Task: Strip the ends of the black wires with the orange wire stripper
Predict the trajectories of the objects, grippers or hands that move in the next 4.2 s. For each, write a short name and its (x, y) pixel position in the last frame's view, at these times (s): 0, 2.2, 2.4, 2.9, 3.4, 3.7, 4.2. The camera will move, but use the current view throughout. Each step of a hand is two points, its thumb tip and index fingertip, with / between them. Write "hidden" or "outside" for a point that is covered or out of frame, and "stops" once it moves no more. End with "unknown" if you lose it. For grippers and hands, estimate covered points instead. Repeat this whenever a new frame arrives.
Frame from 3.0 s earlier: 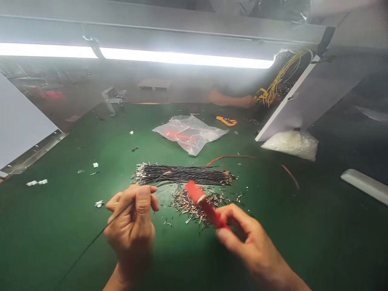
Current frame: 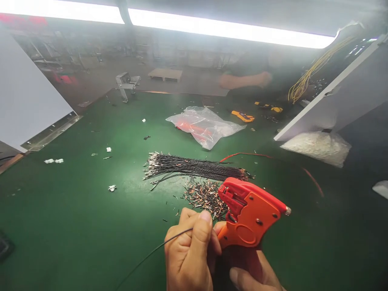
orange and red wire stripper: (247, 226) hidden (255, 202) (269, 199) (264, 195) (265, 191) (233, 214)
single black wire: (159, 247) (187, 249) (189, 251) (201, 254) (169, 221) (171, 232) (129, 217)
left hand: (198, 211)/(217, 261) (207, 218)/(217, 252) (213, 219)/(222, 249) (230, 229)/(227, 255) (225, 216)/(233, 233) (223, 220)/(231, 228) (185, 196)/(193, 210)

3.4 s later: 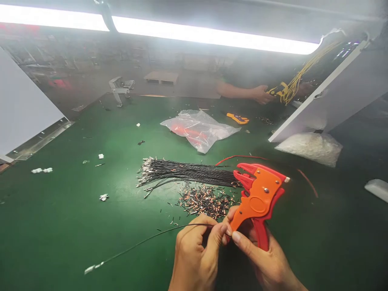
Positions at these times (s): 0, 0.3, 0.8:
orange and red wire stripper: (258, 202) (260, 198) (227, 223)
single black wire: (162, 233) (163, 246) (114, 235)
left hand: (220, 225)/(228, 243) (217, 230)/(226, 238) (175, 208)/(184, 223)
right hand: (235, 229)/(230, 218) (238, 228)/(231, 218) outside/(212, 275)

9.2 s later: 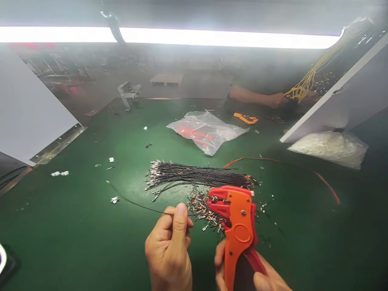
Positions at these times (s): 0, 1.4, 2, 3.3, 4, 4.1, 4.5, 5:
orange and red wire stripper: (240, 228) (264, 209) (277, 192) (259, 206) (261, 202) (261, 201) (270, 197) (279, 201)
single black wire: (153, 210) hidden (263, 258) (171, 257) (168, 239) (169, 237) (179, 242) (179, 242)
left hand: (188, 204)/(189, 228) (241, 250)/(245, 244) (250, 262)/(254, 260) (226, 228)/(228, 233) (225, 224)/(224, 235) (226, 224)/(225, 236) (257, 265)/(248, 274) (224, 230)/(228, 214)
right hand: (264, 283)/(219, 259) (258, 235)/(243, 234) (261, 217)/(251, 215) (261, 228)/(243, 229) (263, 226)/(247, 227) (264, 225)/(248, 226) (264, 224)/(256, 224) (262, 228)/(255, 229)

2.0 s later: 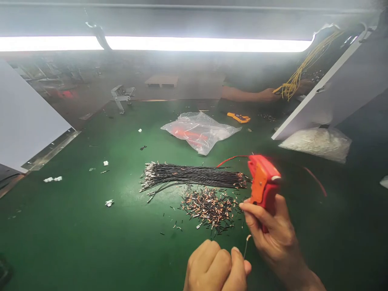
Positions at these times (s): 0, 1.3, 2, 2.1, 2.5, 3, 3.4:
orange and red wire stripper: (263, 188) (247, 201) (249, 198) (249, 197) (257, 193) (264, 196) (251, 201)
single black wire: (246, 249) (161, 253) (158, 237) (159, 235) (169, 240) (169, 240) (158, 257)
left hand: (237, 255)/(241, 252) (214, 224)/(218, 229) (215, 220)/(214, 231) (215, 220)/(216, 232) (244, 257)/(236, 266) (214, 226)/(217, 211) (205, 228)/(212, 221)
right hand: (249, 212)/(240, 211) (249, 222)/(232, 224) (251, 221)/(236, 222) (252, 220)/(236, 221) (251, 218)/(244, 219) (249, 222)/(242, 224) (244, 233)/(240, 217)

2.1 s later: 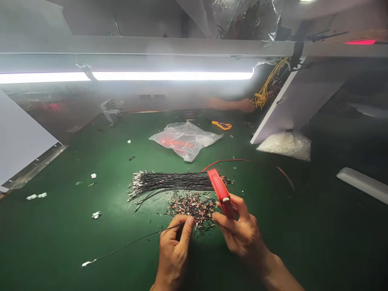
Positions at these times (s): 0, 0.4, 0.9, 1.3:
orange and red wire stripper: (223, 197) (228, 193) (233, 195) (220, 200)
single black wire: (142, 238) (151, 241) (151, 241) (140, 257)
left hand: (193, 220)/(195, 231) (217, 250)/(211, 260) (193, 226)/(196, 212) (186, 228)/(191, 221)
right hand: (226, 217)/(212, 219) (225, 215)/(217, 217) (223, 219)/(215, 221) (216, 228)/(209, 214)

